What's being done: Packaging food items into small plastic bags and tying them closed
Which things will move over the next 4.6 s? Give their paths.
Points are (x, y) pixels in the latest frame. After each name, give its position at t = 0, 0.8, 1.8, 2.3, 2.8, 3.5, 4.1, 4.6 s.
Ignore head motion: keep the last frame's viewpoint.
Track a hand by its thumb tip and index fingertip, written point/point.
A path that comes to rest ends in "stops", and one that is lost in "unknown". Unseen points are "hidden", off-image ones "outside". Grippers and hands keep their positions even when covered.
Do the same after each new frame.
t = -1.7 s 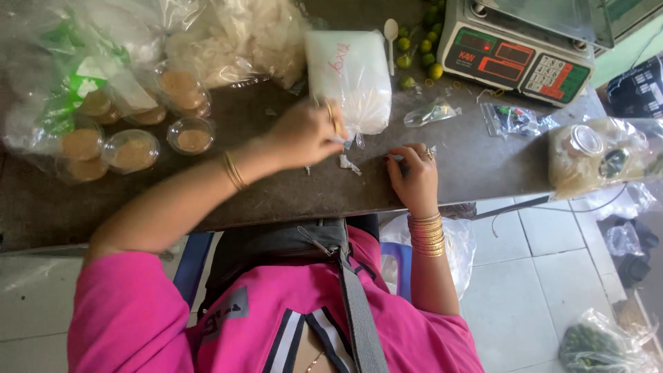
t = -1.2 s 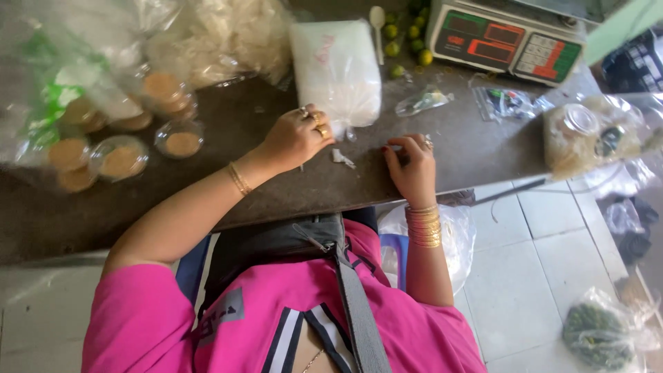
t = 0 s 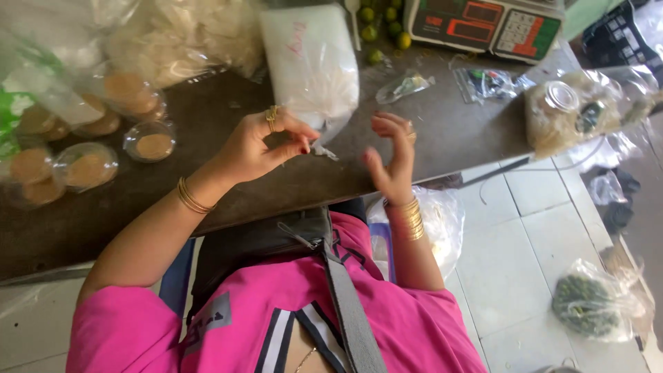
small clear plastic bag: (315, 141) (288, 135) (283, 162) (278, 154) (278, 153) (270, 157) (268, 173) (285, 192)
handful of small green limes: hidden hidden hidden hidden (392, 27) (308, 135) (292, 145) (295, 171)
left hand: (313, 149)/(316, 137) (275, 131)/(282, 107) (284, 155)/(286, 158) (287, 136)/(288, 143) (282, 135)/(288, 144) (280, 139)/(287, 140) (281, 161)/(281, 143) (274, 170)/(286, 159)
right hand: (364, 149)/(372, 121) (306, 149)/(300, 121) (372, 9)/(375, 6) (397, 16)/(415, 21) (381, 25)/(390, 14) (301, 141)/(305, 121) (295, 158)/(295, 140) (323, 157)/(304, 138)

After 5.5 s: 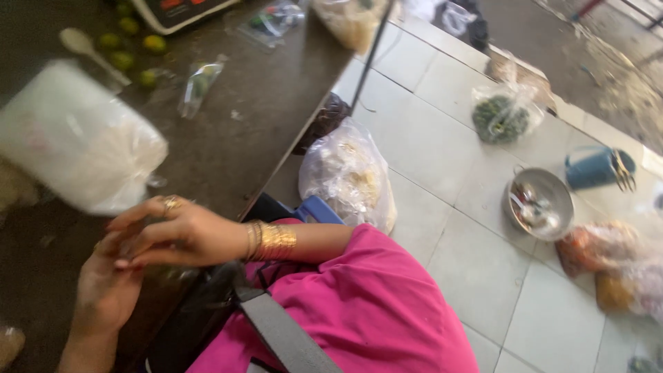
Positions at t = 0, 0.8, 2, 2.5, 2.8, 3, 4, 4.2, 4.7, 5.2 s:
small clear plastic bag: (164, 278) (224, 61) hidden hidden hidden hidden (221, 54) stops
small clear plastic bag: hidden hidden hidden hidden hidden hidden (120, 224) (105, 246) (135, 279) (98, 259)
handful of small green limes: (161, 276) hidden hidden hidden hidden hidden (214, 55) stops
handful of small green limes: hidden hidden hidden hidden outside (103, 70) hidden hidden (161, 215) (168, 221)
left hand: (125, 264)/(137, 237) (149, 254)/(154, 246) (146, 256)/(153, 251) (152, 262)/(157, 258) (138, 251)/(147, 246) (122, 246)/(133, 241) (99, 250)/(104, 245) (92, 293)/(62, 249) (122, 253)/(126, 249) (76, 254)/(65, 259)
right hand: (141, 262)/(130, 256) (182, 67)/(187, 69) outside outside outside (76, 42)/(69, 49) (137, 235)/(148, 229) (141, 257)/(149, 253) (167, 222)/(135, 219) (144, 262)/(123, 243)

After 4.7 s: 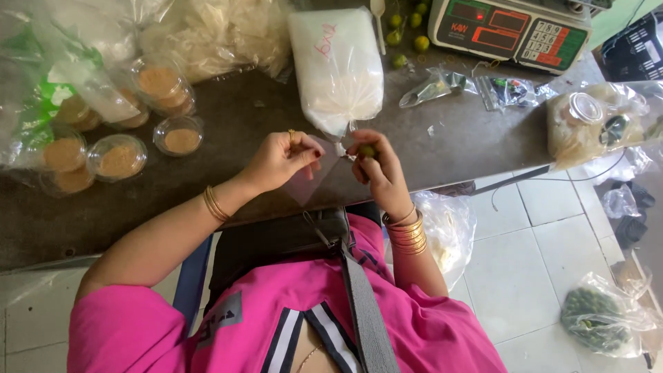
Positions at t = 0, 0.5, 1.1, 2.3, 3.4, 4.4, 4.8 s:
small clear plastic bag: (309, 174) (310, 144) (336, 159) (302, 191) (302, 191) (298, 192) (309, 185)
handful of small green limes: (366, 152) (368, 159) (370, 168) (332, 163) (317, 178) (310, 175) (313, 172)
left hand: (319, 153)/(321, 152) (305, 131)/(297, 128) (322, 162)/(324, 150) (324, 177)/(329, 169) (326, 174)/(325, 170) (329, 159)/(329, 153) (323, 153)/(327, 152)
right hand: (363, 159)/(351, 141) (330, 170)/(326, 147) (352, 160)/(351, 158) (334, 165)/(334, 149) (336, 168)/(326, 161) (317, 173)/(327, 139) (324, 167)/(328, 163)

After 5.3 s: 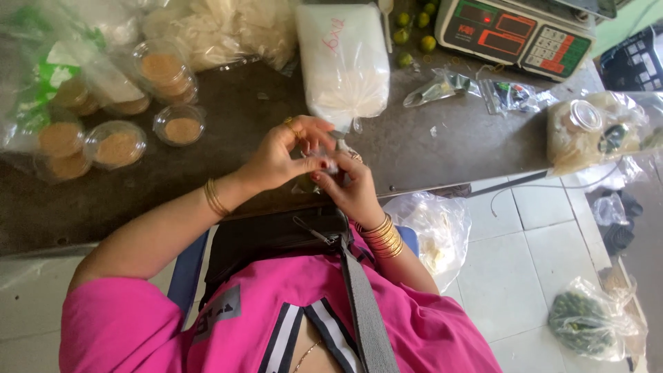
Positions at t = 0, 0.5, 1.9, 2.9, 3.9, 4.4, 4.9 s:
small clear plastic bag: (321, 168) (455, 118) hidden hidden hidden hidden (477, 129)
handful of small green limes: (323, 169) (457, 114) hidden hidden hidden hidden (474, 134)
left hand: (330, 164)/(331, 125) (313, 134)/(320, 137) (325, 150)/(327, 156) (331, 161)/(331, 166) (330, 171)/(332, 172) (334, 171)/(335, 173) (336, 179)/(338, 175)
right hand: (315, 172)/(325, 164) (474, 92)/(478, 91) (421, 6)/(406, 1) outside outside/(426, 2) outside (410, 111)/(407, 106)

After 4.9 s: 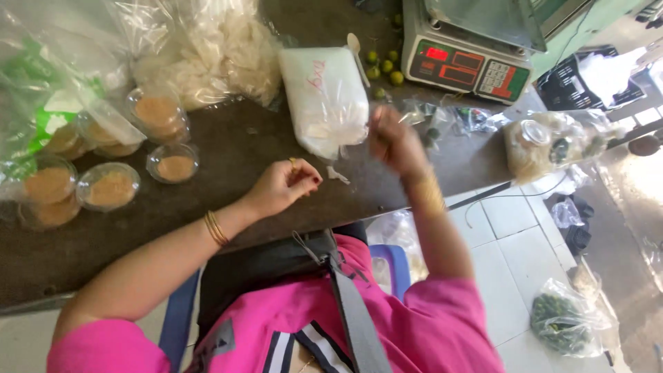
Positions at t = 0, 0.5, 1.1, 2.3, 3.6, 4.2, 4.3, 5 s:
small clear plastic bag: hidden hidden (338, 157) (323, 219) (319, 204) (319, 204) (323, 207) (321, 222)
handful of small green limes: hidden hidden (389, 184) (360, 198) (362, 179) (350, 184) (348, 185) (362, 178)
left hand: (317, 181)/(319, 178) (343, 164)/(341, 161) (340, 164)/(328, 167) (322, 207)/(326, 204) (331, 197)/(329, 198) (336, 193)/(332, 195) (339, 197)/(337, 196) (347, 206)/(346, 202)
right hand: (375, 120)/(372, 117) (381, 176)/(373, 177) (382, 176)/(373, 176) (345, 194)/(344, 193) (374, 179)/(361, 167) (359, 185)/(359, 175) (354, 187)/(358, 177) (370, 177)/(365, 156)

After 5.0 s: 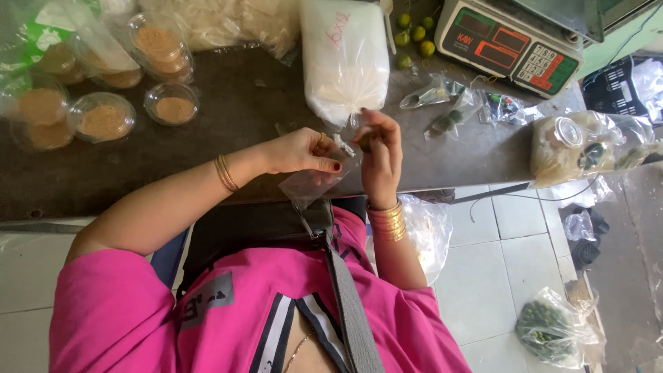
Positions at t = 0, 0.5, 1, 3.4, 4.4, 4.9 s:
handful of small green limes: (364, 142) (339, 158) (327, 165) hidden hidden hidden
clear bag of pale food strips: hidden hidden hidden (277, 213) (285, 176) (305, 163)
left hand: (342, 170)/(343, 166) (343, 167)/(339, 168) (330, 147)/(336, 143) unknown
right hand: (372, 142)/(370, 118) (373, 156)/(353, 129) (346, 162)/(352, 146) (371, 79)/(390, 58) (413, 165)/(426, 100) (415, 120)/(425, 124)

